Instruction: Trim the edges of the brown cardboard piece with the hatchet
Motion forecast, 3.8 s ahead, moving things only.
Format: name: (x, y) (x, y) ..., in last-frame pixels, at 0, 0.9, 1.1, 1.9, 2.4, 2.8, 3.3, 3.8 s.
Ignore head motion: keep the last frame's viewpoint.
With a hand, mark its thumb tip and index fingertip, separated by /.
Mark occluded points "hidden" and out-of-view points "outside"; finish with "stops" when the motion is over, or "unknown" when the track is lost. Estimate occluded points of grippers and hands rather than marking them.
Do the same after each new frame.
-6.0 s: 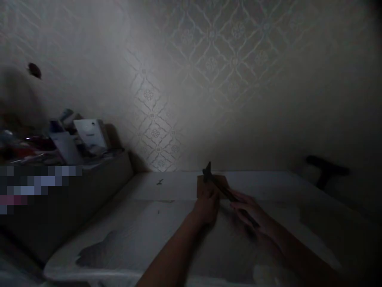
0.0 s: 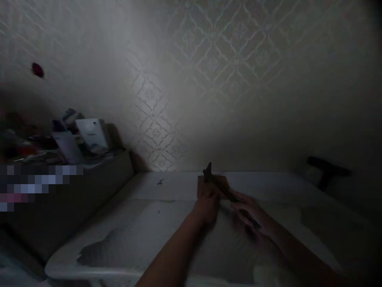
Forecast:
dark hammer-like hatchet: (230, 196) (230, 196) (230, 196) (233, 193) (258, 194) (256, 195) (259, 199) (259, 199)
left hand: (218, 204)/(220, 195) (218, 204)/(219, 194) (218, 203)/(220, 195) (218, 204)/(220, 194) (218, 204)/(220, 195) (219, 202)/(224, 194) (179, 176)/(181, 171) (158, 186)/(161, 186)
right hand: (232, 205)/(225, 192) (232, 205)/(225, 192) (232, 205)/(225, 192) (235, 201)/(230, 187) (259, 201)/(257, 194) (248, 199)/(246, 190) (230, 208)/(225, 202) (230, 208)/(225, 201)

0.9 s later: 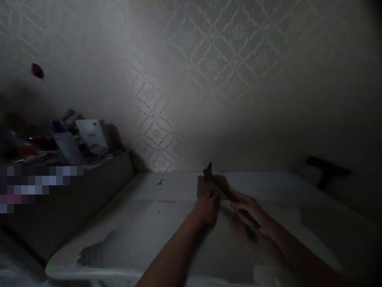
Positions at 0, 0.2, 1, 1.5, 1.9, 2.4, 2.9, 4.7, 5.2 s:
dark hammer-like hatchet: (230, 196) (230, 196) (233, 193) (258, 194) (256, 195) (259, 199) stops
small metal nail: hidden hidden hidden hidden hidden hidden (161, 183) (191, 184) (198, 183)
left hand: (218, 204)/(219, 195) (218, 204)/(220, 195) (218, 204)/(220, 194) (219, 205)/(220, 195) (219, 202)/(224, 194) (179, 177)/(181, 171) (158, 187)/(161, 186) (193, 181)/(193, 180) (200, 181)/(201, 180)
right hand: (232, 205)/(225, 192) (232, 205)/(225, 192) (235, 201)/(230, 188) (259, 201)/(257, 194) (248, 199)/(246, 190) (230, 208)/(225, 202) (230, 208)/(225, 201) unknown

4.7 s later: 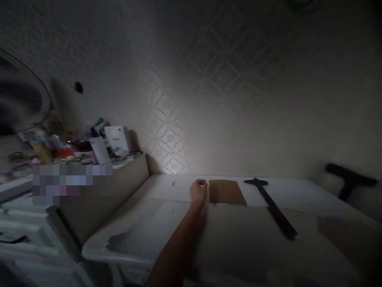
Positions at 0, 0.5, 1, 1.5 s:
small metal nail: (202, 186) (209, 185) (214, 190) hidden
left hand: (205, 183)/(205, 182) (212, 184)/(212, 182) (216, 191)/(215, 190) (215, 193)/(214, 192)

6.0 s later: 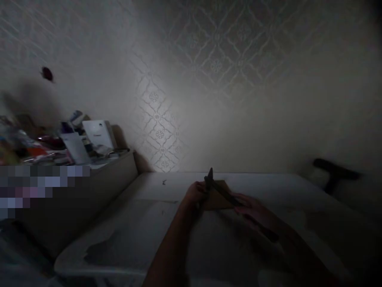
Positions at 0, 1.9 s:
left hand: (206, 198)/(205, 190) (208, 207)/(200, 188)

